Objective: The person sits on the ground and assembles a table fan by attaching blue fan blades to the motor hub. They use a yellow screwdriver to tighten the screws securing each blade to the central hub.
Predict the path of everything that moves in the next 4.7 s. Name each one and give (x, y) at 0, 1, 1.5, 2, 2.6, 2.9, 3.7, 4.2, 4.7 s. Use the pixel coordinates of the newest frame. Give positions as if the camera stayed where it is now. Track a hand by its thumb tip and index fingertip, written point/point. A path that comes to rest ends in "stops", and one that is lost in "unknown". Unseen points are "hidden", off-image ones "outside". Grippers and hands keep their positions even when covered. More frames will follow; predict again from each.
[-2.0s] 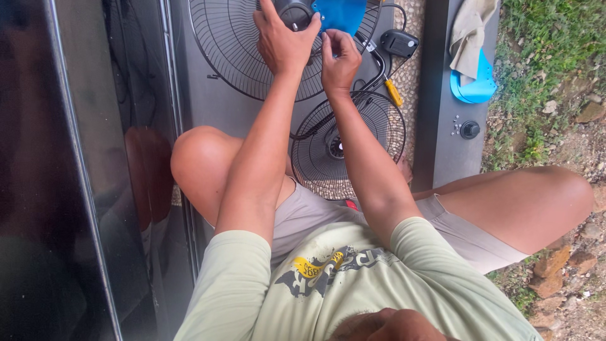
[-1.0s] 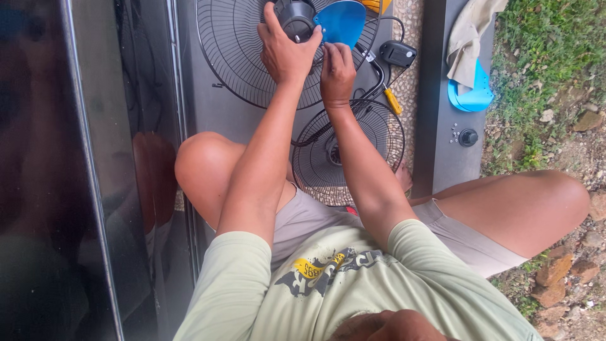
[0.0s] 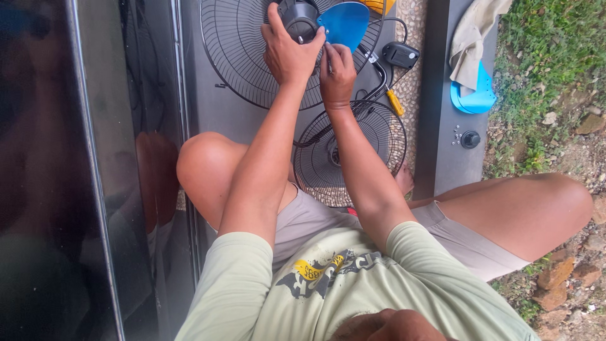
blue fan blade: (345, 24) (345, 24) (345, 24) (346, 25) (346, 44) (344, 46) (340, 36) (339, 37) (336, 20)
small silver screw: hidden hidden hidden hidden hidden hidden hidden (404, 81) (341, 28)
left hand: (320, 29)/(272, 2) (320, 31)/(272, 3) (321, 30)/(273, 2) (323, 31)/(275, 3) (322, 38)/(277, 3) (319, 40)/(277, 6) (317, 33)/(266, 8) (316, 37)/(270, 4) (316, 32)/(261, 10)
right hand: (324, 51)/(327, 45) (324, 49)/(326, 46) (325, 46)/(327, 45) (326, 47)/(328, 46) (456, 121)/(459, 122) (456, 149)/(460, 151) (457, 137)/(461, 140) (403, 82)/(405, 82) (342, 33)/(344, 26)

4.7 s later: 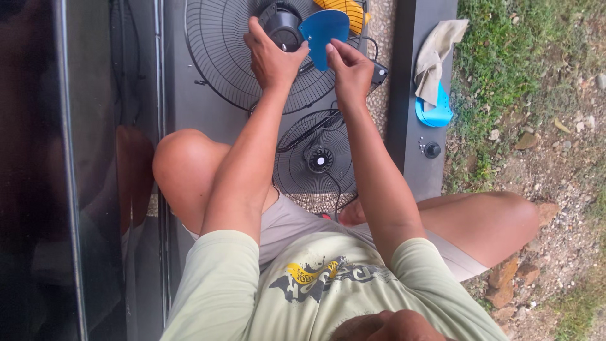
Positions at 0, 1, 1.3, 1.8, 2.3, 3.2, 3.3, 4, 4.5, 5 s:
blue fan blade: (325, 34) (326, 13) (328, 13) (329, 14) (329, 16) stops
small silver screw: (329, 42) (300, 24) stops
left hand: (305, 43)/(252, 16) (302, 31)/(254, 26) (304, 34)/(254, 27) (305, 32)/(255, 27) (303, 30)/(255, 27) (300, 31)/(257, 25) (299, 32)/(257, 25) (297, 31)/(258, 25) (304, 35)/(258, 25) (309, 33)/(257, 22)
right hand: (331, 47)/(332, 40) (302, 26)/(306, 23) (302, 26)/(308, 28) (303, 25)/(307, 25) (302, 24)/(307, 26) (303, 25)/(306, 25) (303, 24)/(306, 27) (303, 26)/(305, 31) (305, 28)/(307, 26) (309, 23)/(312, 25)

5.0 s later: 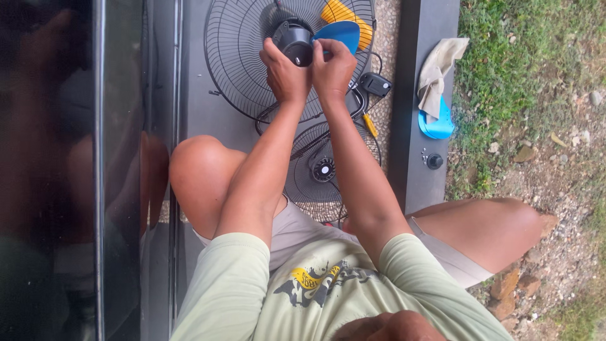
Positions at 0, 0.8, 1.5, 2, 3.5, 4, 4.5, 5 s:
yellow-handled screwdriver: (368, 121) (370, 117) (391, 113) (357, 90) (331, 81) (327, 78) (329, 81) (329, 83)
blue fan blade: (341, 35) (336, 51) stops
left hand: (318, 49)/(269, 38) (317, 59)/(265, 38) (317, 60)/(265, 42) stops
right hand: (319, 40)/(321, 41) (370, 125)/(374, 118) (383, 117)/(390, 110) (355, 95)/(357, 82) (335, 87)/(342, 96) (328, 92)/(338, 82) (332, 97)/(341, 92) (336, 85)/(328, 97)

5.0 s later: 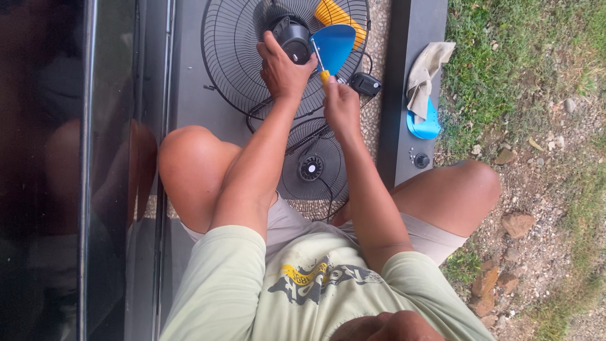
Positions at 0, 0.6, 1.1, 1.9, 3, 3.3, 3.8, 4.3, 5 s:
right hand: (330, 77)/(321, 89) (337, 70)/(327, 80) (328, 80)/(329, 88) (327, 81)/(331, 77) (329, 74)/(319, 75) (324, 88)/(334, 70) (329, 78)/(323, 84) (323, 89)/(333, 76) (328, 80)/(333, 77)

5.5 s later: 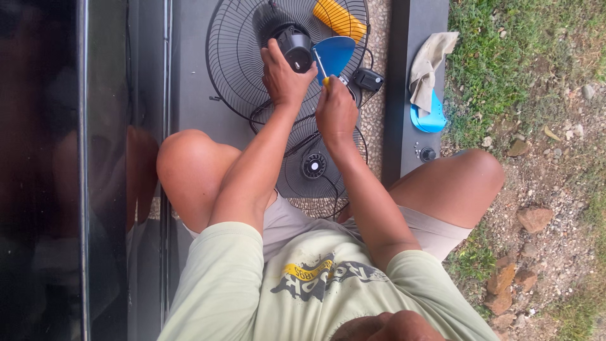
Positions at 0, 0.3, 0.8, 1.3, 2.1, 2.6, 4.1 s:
left hand: (315, 64)/(273, 38) (313, 62)/(271, 37) (314, 62)/(272, 37) (311, 61)/(268, 36) (312, 62)/(270, 37) (312, 61)/(269, 37) (309, 65)/(280, 22)
right hand: (326, 89)/(333, 80) (325, 81)/(321, 79) (326, 81)/(316, 83) (334, 87)/(329, 83) (327, 86)/(323, 82) (328, 97)/(339, 87) (333, 91)/(337, 85)

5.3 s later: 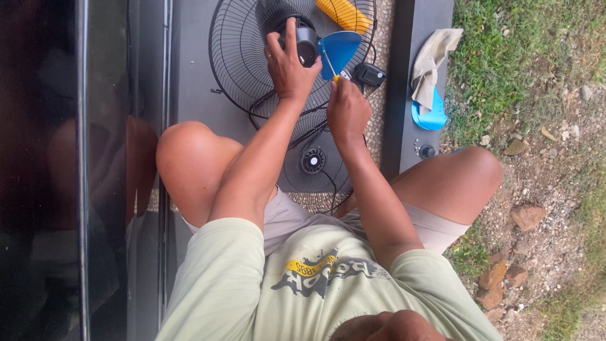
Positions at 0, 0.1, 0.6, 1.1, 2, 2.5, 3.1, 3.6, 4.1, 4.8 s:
right hand: (335, 82)/(341, 82) (342, 80)/(336, 87) (336, 94)/(344, 85) (335, 94)/(340, 89) (338, 87)/(337, 86) (335, 92)/(343, 82) (336, 96)/(343, 85) (336, 97)/(341, 86) (336, 90)/(344, 83) (332, 91)/(339, 82)

